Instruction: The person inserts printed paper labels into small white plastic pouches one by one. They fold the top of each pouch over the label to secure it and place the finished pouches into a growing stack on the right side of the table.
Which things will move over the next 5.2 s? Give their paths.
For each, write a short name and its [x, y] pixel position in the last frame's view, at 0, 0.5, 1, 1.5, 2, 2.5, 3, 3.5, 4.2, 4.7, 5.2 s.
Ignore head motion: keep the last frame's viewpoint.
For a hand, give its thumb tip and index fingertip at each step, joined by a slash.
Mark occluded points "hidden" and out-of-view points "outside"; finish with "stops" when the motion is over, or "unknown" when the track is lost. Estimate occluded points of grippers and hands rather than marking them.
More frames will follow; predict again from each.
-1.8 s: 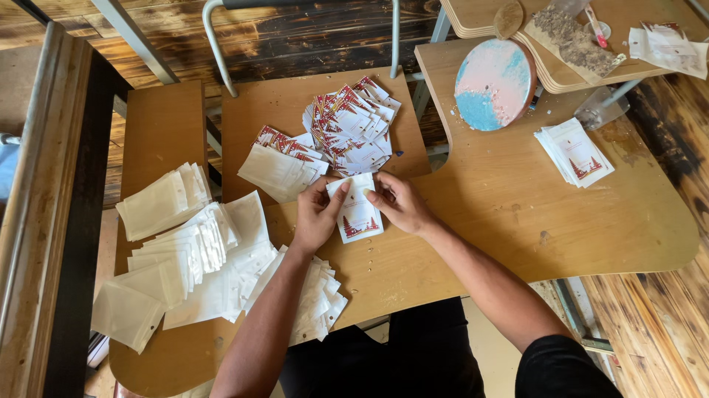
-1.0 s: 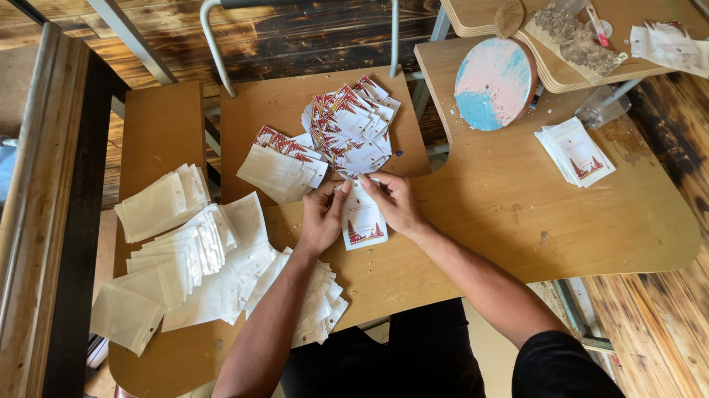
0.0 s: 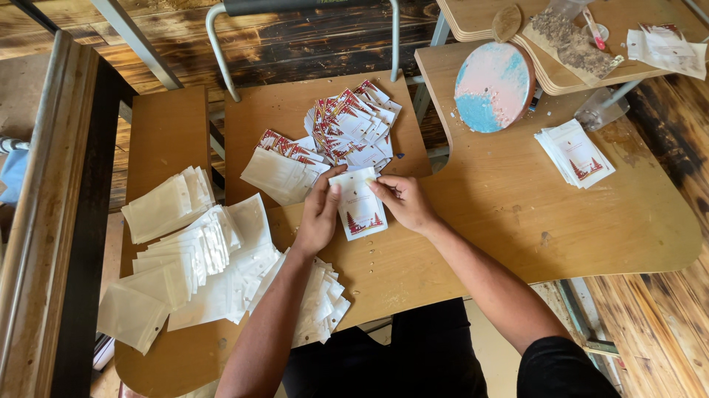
white plastic pouch with printed label: [359, 203] [358, 190] [363, 179] [417, 186] [564, 150] [580, 148] [578, 153] stops
white plastic pouch: [275, 177] [275, 177] [275, 177] [275, 177] [275, 177] [275, 177] [275, 177] [275, 177] [285, 173] [295, 173] [321, 158]
left hand: [334, 185]/[344, 166] [343, 198]/[338, 161] [343, 209]/[324, 152] [352, 211]/[359, 177] [357, 205]/[365, 187] [357, 204]/[365, 186] [358, 206]/[365, 186] [312, 191]/[291, 170] [306, 191]/[281, 180] [297, 185]/[290, 187] [295, 158]/[314, 145]
right hand: [374, 184]/[373, 198] [371, 186]/[372, 198] [377, 185]/[377, 189] [430, 177]/[426, 171] [587, 152]/[581, 151] [597, 147]/[605, 144] [520, 160]/[524, 159] [381, 202]/[389, 198] [384, 201]/[394, 201] [384, 201]/[393, 201] [386, 199]/[387, 191]

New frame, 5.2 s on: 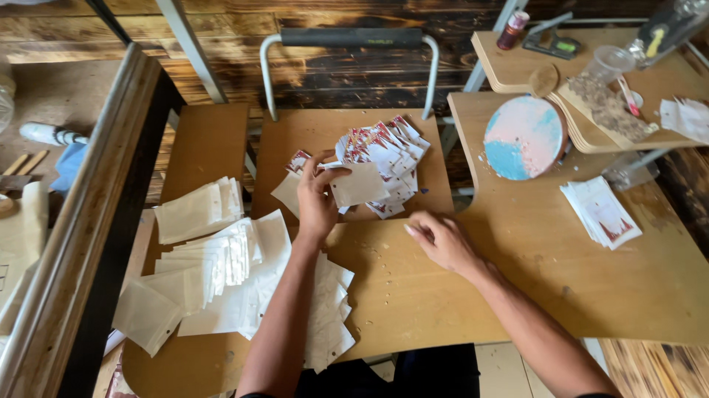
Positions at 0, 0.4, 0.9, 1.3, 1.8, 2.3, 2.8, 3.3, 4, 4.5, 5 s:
white plastic pouch: [354, 185] [396, 235] [394, 214] [387, 216] [386, 217] [372, 230] [378, 211] stops
left hand: [330, 182]/[350, 172] [379, 209]/[400, 217] [372, 192]/[368, 190] [381, 211]/[382, 211] [380, 211]/[380, 215] [371, 201]/[361, 187] [371, 205]/[366, 191] [397, 239]/[401, 190] [394, 232]/[397, 196] [385, 232]/[388, 191] [385, 231]/[387, 195]
right hand: [411, 232]/[412, 224] [410, 215]/[398, 207] [402, 216]/[401, 214] [399, 214]/[399, 209] [398, 211]/[396, 202] [393, 227]/[392, 215] [400, 215]/[400, 208] [395, 220]/[393, 212] [392, 221]/[392, 211] [390, 228]/[389, 213] [390, 234]/[389, 214]

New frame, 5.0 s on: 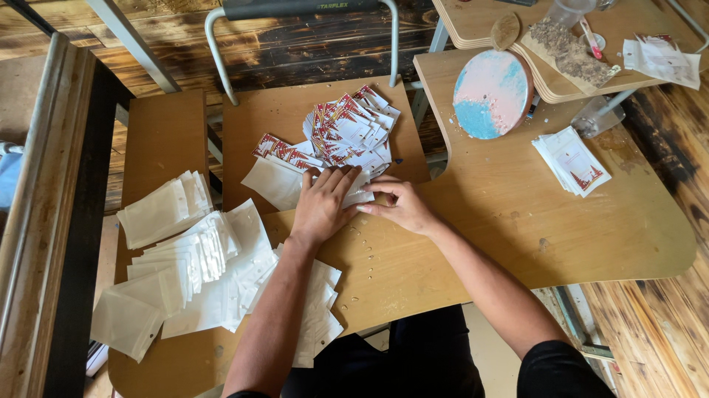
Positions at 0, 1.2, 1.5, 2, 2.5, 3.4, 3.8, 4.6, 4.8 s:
red and white printed paper label: hidden [354, 127] [356, 124] [374, 139] [390, 182] [381, 200] [388, 194] [386, 189] [382, 193]
right hand: [365, 211]/[361, 190] [344, 140]/[357, 117] [348, 138]/[359, 111] [372, 157]/[378, 126] [391, 199]/[389, 173] [378, 221]/[373, 177] [378, 215]/[380, 176] [383, 198]/[384, 176] [380, 201]/[380, 181]

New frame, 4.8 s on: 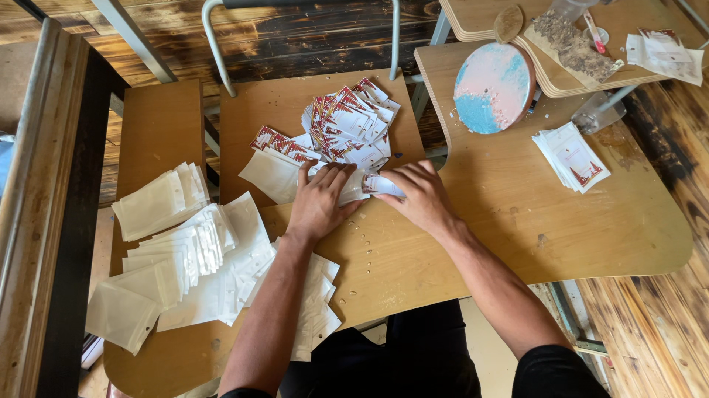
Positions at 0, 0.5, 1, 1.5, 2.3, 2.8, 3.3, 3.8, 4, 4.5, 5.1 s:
white plastic pouch: [349, 187] [351, 190] [351, 191] [350, 189] [355, 188] [354, 187] [356, 189] [357, 192] [357, 193] [359, 189] [363, 193]
red and white printed paper label: [381, 186] [375, 188] [370, 190] [373, 184] [365, 188] [362, 187] [361, 190] hidden hidden hidden hidden
left hand: [361, 202]/[355, 168] [362, 206]/[359, 172] [362, 207]/[361, 176] [358, 204]/[358, 170] [361, 206]/[361, 173] [362, 205]/[360, 170] [367, 207]/[365, 171] [370, 207]/[368, 176] [371, 209]/[370, 178] [365, 211]/[367, 167] [372, 212]/[372, 171]
right hand: [379, 194]/[380, 174] [377, 200]/[374, 180] [378, 200]/[375, 182] [390, 194]/[380, 159] [383, 197]/[375, 175] [384, 190]/[379, 169] [375, 189]/[374, 184] [372, 192]/[375, 187] [370, 194]/[375, 195] stops

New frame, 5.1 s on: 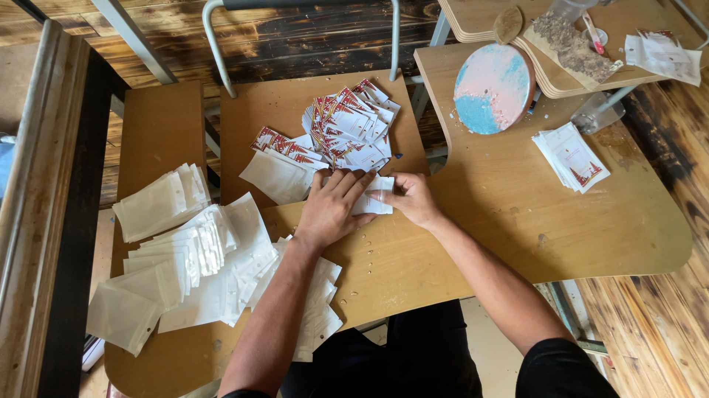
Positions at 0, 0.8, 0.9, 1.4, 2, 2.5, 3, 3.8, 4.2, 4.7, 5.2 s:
white plastic pouch: [364, 195] [369, 196] [371, 191] [369, 185] [362, 196] [364, 202] [364, 204] [369, 206] [360, 194] [359, 178] [394, 168]
red and white printed paper label: hidden hidden hidden [368, 194] [363, 204] [366, 210] [365, 213] [371, 213] [362, 202] [362, 186] [398, 176]
left hand: [373, 214]/[373, 172] [383, 220]/[377, 173] [388, 213]/[368, 160] [359, 182]/[359, 177] [346, 176]/[345, 191] [351, 178]/[355, 183] [346, 174]/[355, 187] [347, 175]/[348, 200] [331, 168]/[342, 186] [342, 179]/[351, 166] [336, 189]/[353, 172]
right hand: [370, 196]/[379, 195] [372, 195]/[386, 197] [381, 179]/[384, 192] [377, 181]/[376, 182] [371, 190]/[374, 192] [356, 177]/[359, 178] [368, 172]/[371, 193] [379, 165]/[380, 187] [368, 188]/[375, 201] [373, 185]/[375, 192] [412, 172]/[407, 176]

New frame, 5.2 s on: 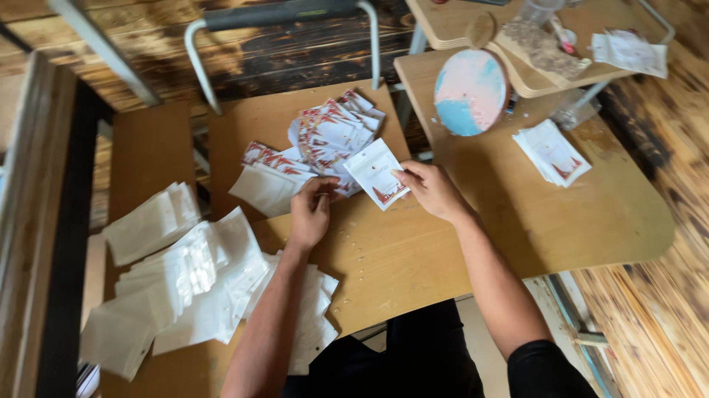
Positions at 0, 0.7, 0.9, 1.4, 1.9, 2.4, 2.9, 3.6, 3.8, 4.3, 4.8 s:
white plastic pouch: [379, 174] [553, 152] [559, 149] [555, 154] stops
red and white printed paper label: [383, 181] [558, 157] [563, 156] [559, 160] stops
white plastic pouch: [264, 190] [264, 190] [264, 190] [264, 190] [264, 190] [264, 190] [264, 190] [264, 190] [264, 190] [270, 193] [297, 163]
pile of empty white pouches: [305, 313] [305, 313] [305, 313] [305, 313] [305, 315] [299, 308] [292, 298] [284, 296] stops
left hand: [324, 198]/[339, 181] [331, 199]/[344, 187] [329, 197]/[342, 187] [321, 181]/[325, 176] [303, 169]/[309, 164] [290, 161]/[295, 156] [275, 155]/[281, 149] [261, 187]/[273, 170] [267, 188]/[281, 177] [262, 177]/[270, 179] [295, 150]/[295, 141]
right hand: [396, 177]/[391, 181] [580, 155]/[582, 150] [584, 153]/[588, 149] [511, 168]/[508, 166] [302, 348]/[302, 317] [303, 335]/[296, 309] [312, 320]/[303, 296] [315, 307]/[301, 283] [329, 277]/[311, 254] [335, 245]/[328, 236] [348, 218]/[337, 210]

